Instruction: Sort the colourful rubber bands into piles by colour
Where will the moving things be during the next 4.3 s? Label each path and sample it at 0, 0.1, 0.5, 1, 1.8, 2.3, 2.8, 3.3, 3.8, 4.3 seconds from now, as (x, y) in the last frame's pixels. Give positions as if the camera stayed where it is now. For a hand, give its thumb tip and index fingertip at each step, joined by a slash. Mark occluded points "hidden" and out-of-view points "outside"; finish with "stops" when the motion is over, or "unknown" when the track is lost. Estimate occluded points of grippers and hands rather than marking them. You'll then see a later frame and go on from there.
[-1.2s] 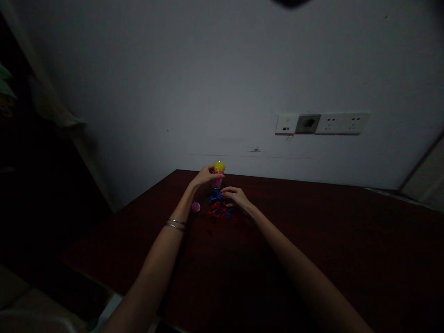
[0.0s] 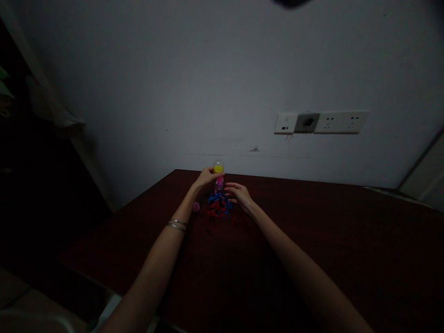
left hand: (224, 177)/(222, 174) (223, 178)/(221, 174) (226, 179)/(224, 176) (216, 169)/(216, 171) (223, 176)/(225, 173) (218, 169)/(217, 164) (219, 170)/(217, 158) (224, 171)/(225, 171) (223, 170)/(223, 167) (220, 175)/(221, 161)
right hand: (227, 189)/(225, 184) (228, 189)/(226, 185) (231, 189)/(230, 180) (228, 192)/(225, 187) (218, 197)/(221, 180) (222, 189)/(223, 183) (223, 190)/(224, 187) (217, 192)/(222, 178) (223, 187)/(224, 182) (227, 186)/(225, 190)

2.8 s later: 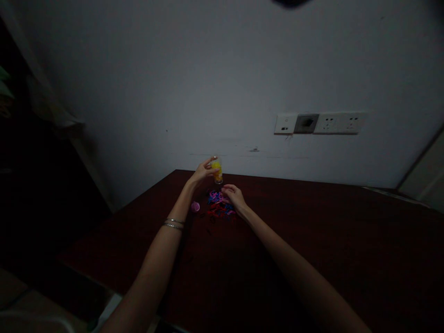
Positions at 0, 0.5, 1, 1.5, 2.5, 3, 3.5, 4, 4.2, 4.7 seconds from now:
left hand: (219, 170)/(217, 159) (223, 171)/(224, 171) (222, 170)/(222, 167) (220, 175)/(220, 161) (221, 176)/(219, 166) (221, 176)/(220, 167) (214, 169)/(216, 163) (221, 172)/(221, 163) (222, 175)/(222, 164) (221, 169)/(220, 160)
right hand: (222, 190)/(224, 187) (216, 192)/(222, 178) (223, 187)/(223, 182) (226, 186)/(225, 190) (226, 194)/(222, 189) (227, 194)/(223, 190) (225, 191)/(224, 186) (226, 190)/(226, 184) (225, 191)/(224, 185) (225, 186)/(223, 181)

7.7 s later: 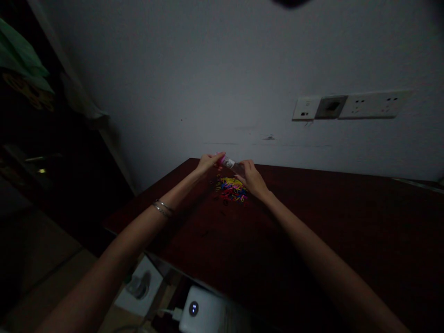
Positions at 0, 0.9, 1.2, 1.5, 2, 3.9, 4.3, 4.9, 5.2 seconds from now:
small clear plastic bottle: (234, 166) (233, 161) (240, 162) (238, 162) (236, 166) (233, 170) (236, 162) (242, 162) (241, 162)
pink bottle cap: (221, 160) (232, 143) (240, 141) (237, 141) (237, 143) (232, 153) (236, 148) (243, 152) (242, 153)
left hand: (225, 153)/(223, 163) (245, 142)/(240, 139) (243, 144)/(236, 135) (248, 144)/(239, 133) (246, 142)/(245, 139) (234, 154)/(236, 158) (233, 151)/(235, 152) (226, 177)/(226, 173) (234, 186)/(236, 178)
right hand: (237, 177)/(238, 165) (232, 172)/(233, 165) (238, 168)/(240, 161) (236, 168)/(239, 160) (240, 168)/(233, 164) (236, 178)/(231, 170) (233, 172)/(234, 166) (240, 170)/(242, 166) (238, 171)/(241, 166)

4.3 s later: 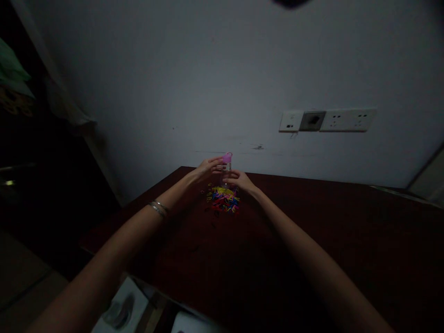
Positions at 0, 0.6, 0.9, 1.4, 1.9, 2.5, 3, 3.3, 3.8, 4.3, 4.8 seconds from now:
left hand: (224, 161)/(226, 161) (218, 186)/(218, 182) (227, 195)/(228, 187) (226, 207)/(230, 193) (223, 204)/(229, 196) (215, 183)/(214, 188) (212, 191)/(218, 187) (209, 194)/(211, 195) (213, 184)/(213, 186) (212, 203)/(216, 198) (211, 187)/(211, 183)
right hand: (225, 181)/(226, 175) (232, 179)/(234, 174) (231, 179)/(233, 174) (233, 180)/(238, 169) (223, 208)/(221, 190) (225, 187)/(225, 192) (217, 199)/(217, 189) (217, 201)/(219, 196) (223, 179)/(224, 185) (224, 208)/(221, 205) (229, 192)/(222, 187)

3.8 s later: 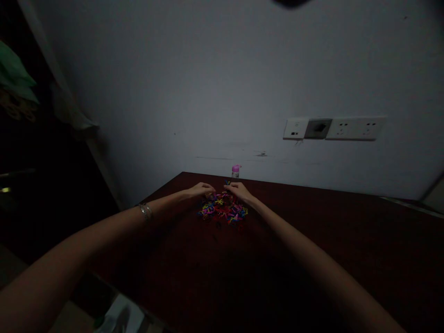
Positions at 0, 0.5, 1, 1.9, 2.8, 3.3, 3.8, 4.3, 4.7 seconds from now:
left hand: (215, 191)/(215, 193) (213, 211)/(217, 206) (213, 194)/(213, 190) (196, 255)/(201, 252) (204, 223)/(209, 221) (268, 207)/(270, 202) (277, 204)/(272, 200) stops
right hand: (225, 186)/(227, 193) (226, 217)/(222, 213) (232, 200)/(224, 194) (222, 230)/(215, 232) (259, 203)/(254, 202) (295, 208)/(292, 203) stops

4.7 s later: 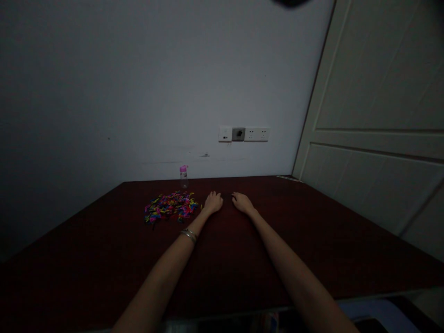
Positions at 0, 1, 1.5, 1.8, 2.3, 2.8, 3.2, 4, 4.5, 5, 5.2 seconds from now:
handful of colourful rubber bands: hidden hidden hidden hidden hidden (206, 190) (227, 206) (233, 207) stops
left hand: (221, 198)/(220, 195) (189, 193)/(189, 188) (159, 221)/(165, 203) (166, 215)/(170, 206) (169, 209)/(171, 207) (202, 190)/(202, 190) (221, 199)/(223, 195) (166, 210)/(171, 200) (155, 229)/(164, 215) (164, 221)/(168, 221) (175, 213)/(176, 214)
right hand: (233, 198)/(231, 195) (201, 219)/(201, 198) (176, 220)/(180, 198) (172, 216)/(175, 204) (173, 210)/(174, 206) (209, 190)/(210, 190) (229, 198)/(227, 196) (187, 212)/(186, 200) (179, 220)/(175, 211) (177, 217)/(174, 217) (184, 210)/(181, 211)

